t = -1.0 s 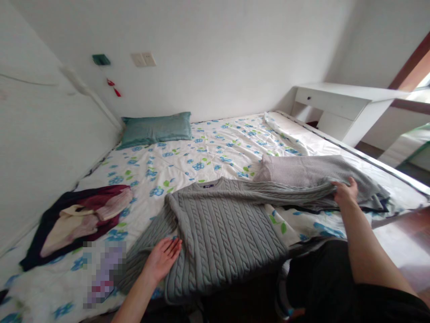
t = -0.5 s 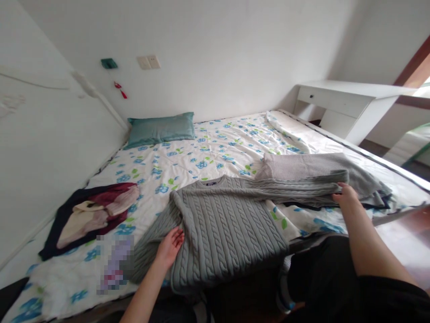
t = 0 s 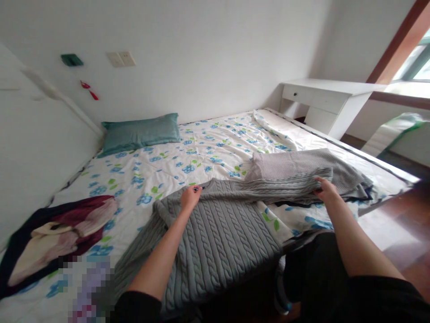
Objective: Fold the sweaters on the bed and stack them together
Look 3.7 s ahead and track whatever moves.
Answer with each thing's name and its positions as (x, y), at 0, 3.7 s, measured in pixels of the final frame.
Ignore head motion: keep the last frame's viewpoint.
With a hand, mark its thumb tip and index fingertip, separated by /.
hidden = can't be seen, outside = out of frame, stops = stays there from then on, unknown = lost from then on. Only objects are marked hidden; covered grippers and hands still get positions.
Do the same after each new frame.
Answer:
left hand: (200, 188)/(198, 189) (152, 235)/(148, 235)
right hand: (311, 178)/(319, 178) (307, 166)/(308, 161)

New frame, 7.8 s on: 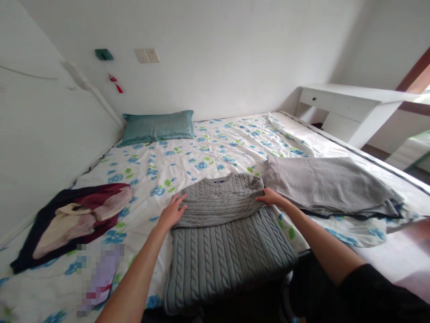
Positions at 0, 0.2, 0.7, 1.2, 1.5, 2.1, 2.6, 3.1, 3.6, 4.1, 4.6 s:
left hand: (185, 206)/(186, 197) (182, 209)/(184, 207) (173, 201)/(174, 200) (201, 220)/(207, 211) (194, 229)/(199, 230) (191, 206)/(191, 202) (211, 215)/(213, 212) (201, 202)/(202, 204) (181, 206)/(179, 207) (187, 203)/(186, 199) (187, 217)/(193, 212)
right hand: (255, 202)/(258, 201) (257, 202)/(260, 201) (261, 191)/(259, 187) (254, 203)/(248, 202) (254, 208)/(251, 208) (261, 187)/(260, 186) (250, 204)/(245, 201) (249, 202)/(251, 205) (253, 190)/(251, 189) (255, 191)/(253, 188) (256, 201)/(252, 202)

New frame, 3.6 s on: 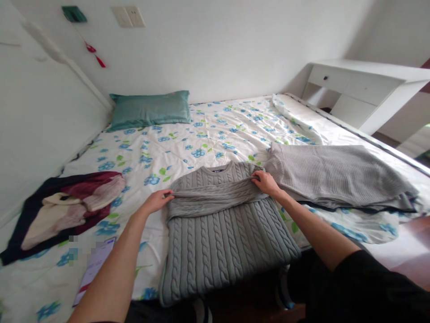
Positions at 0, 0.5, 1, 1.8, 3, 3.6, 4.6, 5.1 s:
left hand: (175, 196)/(174, 196) (182, 193)/(181, 189) (182, 208)/(189, 203) (183, 218)/(186, 215) (177, 202)/(172, 207) (165, 189)/(161, 182) (180, 185)/(178, 183) (178, 185)/(174, 185)
right hand: (253, 180)/(252, 178) (256, 181)/(253, 177) (256, 192)/(252, 192) (257, 199)/(255, 200) (260, 185)/(266, 182) (258, 166)/(258, 164) (237, 166)/(238, 166) (235, 164)/(238, 159)

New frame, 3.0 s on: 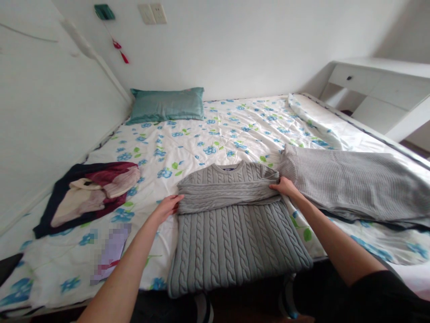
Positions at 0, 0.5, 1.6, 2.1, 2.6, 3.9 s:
gray cable-knit sweater: (235, 220) (234, 217) (236, 223) (235, 222) (233, 220) (232, 211)
left hand: (188, 196)/(183, 199) (178, 182)/(174, 175) (191, 179)/(189, 177) (189, 179)/(185, 179) (190, 183)/(185, 176) unknown
right hand: (271, 186)/(277, 183) (272, 166)/(271, 164) (248, 165)/(249, 164) (246, 162)/(249, 158) (261, 175)/(257, 167) (267, 200)/(267, 184)

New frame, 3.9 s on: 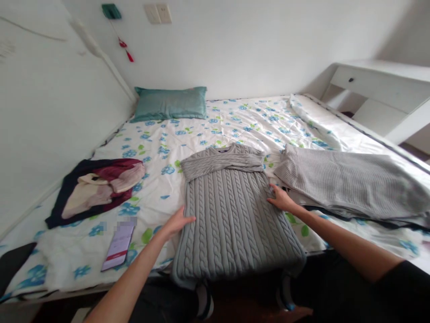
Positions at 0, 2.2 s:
gray cable-knit sweater: (233, 208) (235, 221)
right hand: (267, 198)/(268, 183) (275, 192)/(276, 194)

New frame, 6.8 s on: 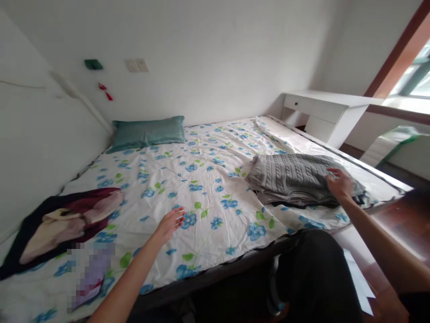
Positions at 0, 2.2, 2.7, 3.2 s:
navy, burgundy and cream sweater: (64, 224) (223, 211) (224, 207) (204, 222)
left hand: (188, 212)/(184, 210) (204, 220)/(200, 210) (190, 212)/(191, 205) (138, 253)/(142, 252)
right hand: (328, 175)/(327, 171) (225, 211)/(225, 198) (232, 207)/(232, 208) (261, 175)/(259, 179)

